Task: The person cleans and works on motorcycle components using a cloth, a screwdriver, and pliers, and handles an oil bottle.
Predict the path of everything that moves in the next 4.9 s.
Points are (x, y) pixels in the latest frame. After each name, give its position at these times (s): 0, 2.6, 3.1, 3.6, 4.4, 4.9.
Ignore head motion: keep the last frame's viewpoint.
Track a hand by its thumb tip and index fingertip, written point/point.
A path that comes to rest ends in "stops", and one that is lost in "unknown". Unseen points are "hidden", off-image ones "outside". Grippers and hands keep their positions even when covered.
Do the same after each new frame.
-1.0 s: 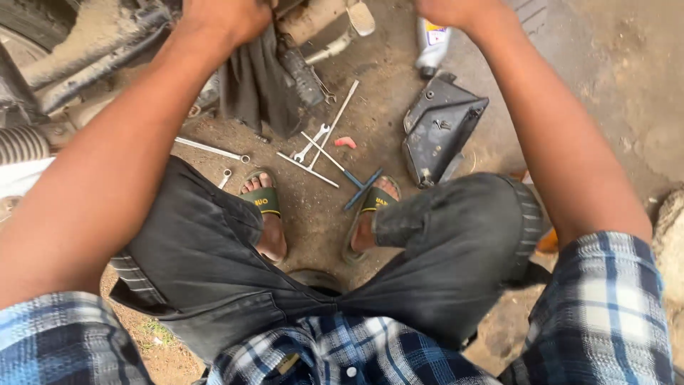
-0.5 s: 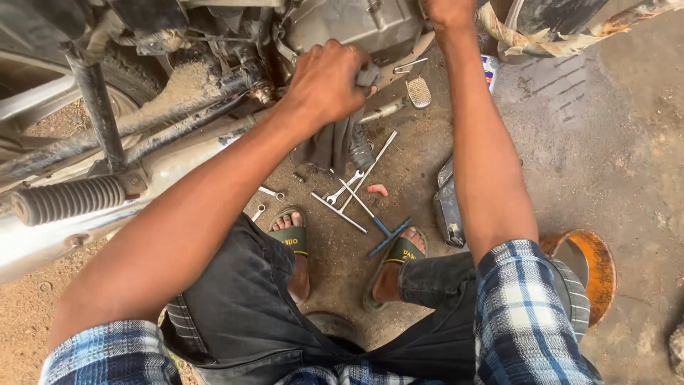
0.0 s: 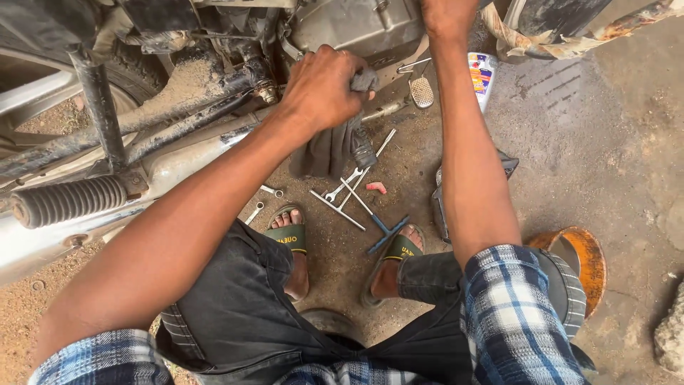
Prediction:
grey cloth rag: (331, 137) hidden hidden (514, 146) (411, 111) (405, 102)

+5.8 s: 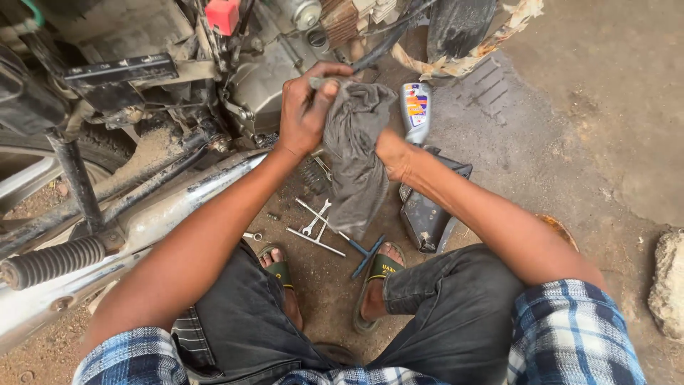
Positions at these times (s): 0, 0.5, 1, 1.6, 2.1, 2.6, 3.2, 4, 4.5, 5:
grey cloth rag: (355, 144) (384, 108) (402, 137) (373, 154) (392, 129) (352, 146) (325, 153) (336, 139) (352, 140) (334, 165)
left hand: (333, 78)/(347, 69) (403, 109)/(386, 61) (402, 111)/(403, 29) (393, 98)/(394, 99) (369, 92)/(380, 96) (364, 128)/(359, 118) (339, 162)/(330, 125) (353, 137)/(349, 117) (368, 130)/(361, 98) (350, 168)/(343, 133)
right hand: (350, 117)/(334, 122) (369, 116)/(364, 99) (411, 97)/(399, 91) (388, 152)/(382, 138) (391, 122)/(408, 77) (351, 136)/(360, 123) (350, 86)/(353, 84) (317, 41)/(320, 25) (393, 126)/(384, 119) (382, 175)/(373, 172)

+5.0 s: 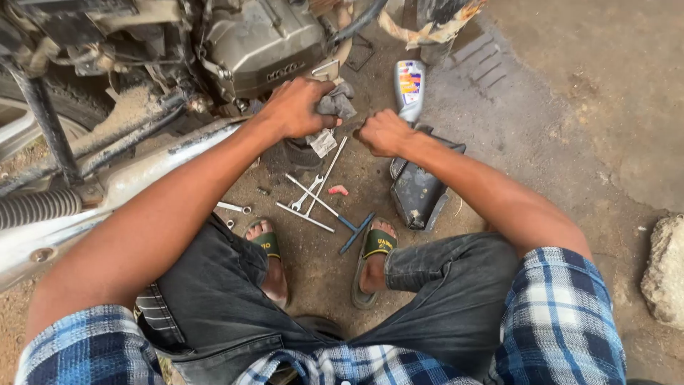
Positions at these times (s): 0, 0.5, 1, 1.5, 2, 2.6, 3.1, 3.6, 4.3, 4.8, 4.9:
grey cloth rag: (321, 123) (328, 153) (338, 151) (344, 179) (343, 179) (326, 194) (332, 223) (317, 193) stops
left hand: (336, 127)/(331, 93) (329, 166)/(331, 134) (327, 156)/(342, 122) (339, 186)/(340, 151) (336, 185)/(346, 156) (325, 194)/(339, 169) (322, 209)/(349, 194) (327, 185)/(341, 169) outside outside outside
right hand: (373, 143)/(364, 140) (357, 145)/(343, 125) (327, 155)/(312, 146) (346, 160)/(323, 136) (354, 155)/(335, 147) (352, 138)/(336, 136) (352, 145)/(344, 138) (327, 136)/(331, 132) (304, 82)/(292, 75) (299, 75)/(287, 74) (299, 77)/(288, 74)

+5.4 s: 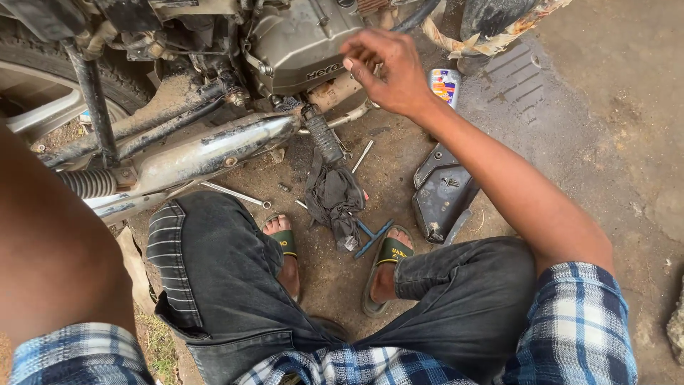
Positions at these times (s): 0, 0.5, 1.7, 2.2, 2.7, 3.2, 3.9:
red-handled pliers: hidden (400, 57) hidden hidden hidden (404, 10) (405, 12)
left hand: outside/(72, 20) (384, 11)/(385, 23) (381, 8)/(404, 21) (418, 8)/(416, 10) (374, 32)/outside (364, 24)/(362, 1) (358, 22)/outside
right hand: (344, 60)/(343, 46) (402, 52)/(415, 24) unknown

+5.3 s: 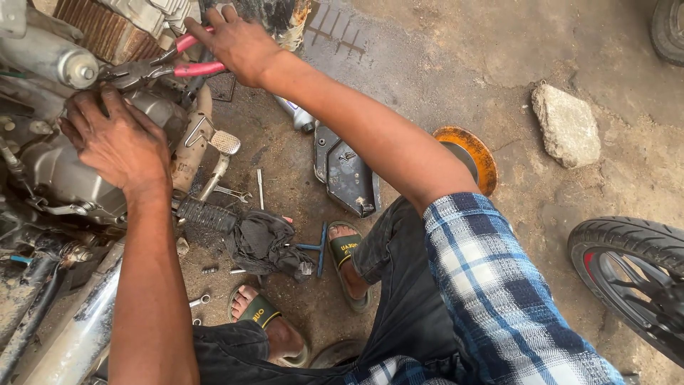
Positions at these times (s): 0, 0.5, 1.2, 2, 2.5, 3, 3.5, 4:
red-handled pliers: (166, 65) (172, 62) (158, 73) (190, 86) (197, 52) (198, 55) (200, 80) (186, 75)
left hand: (121, 115)/(106, 97) (122, 111)/(109, 91) (132, 121)/(94, 91) (130, 111)/(126, 106) (164, 122)/(141, 70) (196, 98)/(173, 48) (192, 100)/(193, 68) (185, 100)/(174, 74)
right hand: (241, 62)/(189, 16) (249, 68)/(199, 21) (240, 85)/(197, 39) (244, 102)/(225, 66) (232, 48)/(221, 43) (207, 59)/(193, 54) (197, 68)/(191, 56) (210, 103)/(165, 55)

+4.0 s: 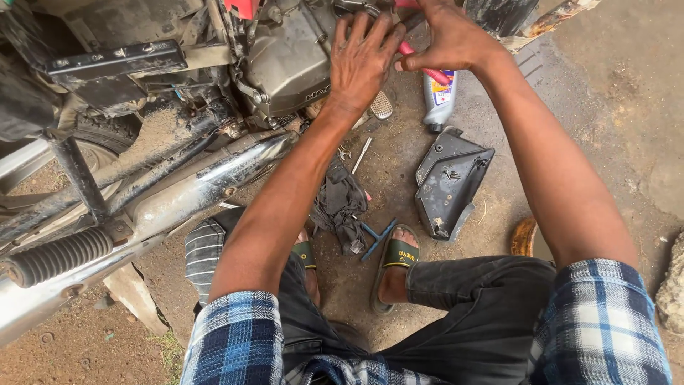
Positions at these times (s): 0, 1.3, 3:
red-handled pliers: (406, 32) (392, 27) (390, 66)
left hand: (387, 53)/(399, 26) (329, 43)/outside unknown
right hand: (407, 68)/(402, 5) (431, 63)/(429, 13) (409, 96)/(415, 70)

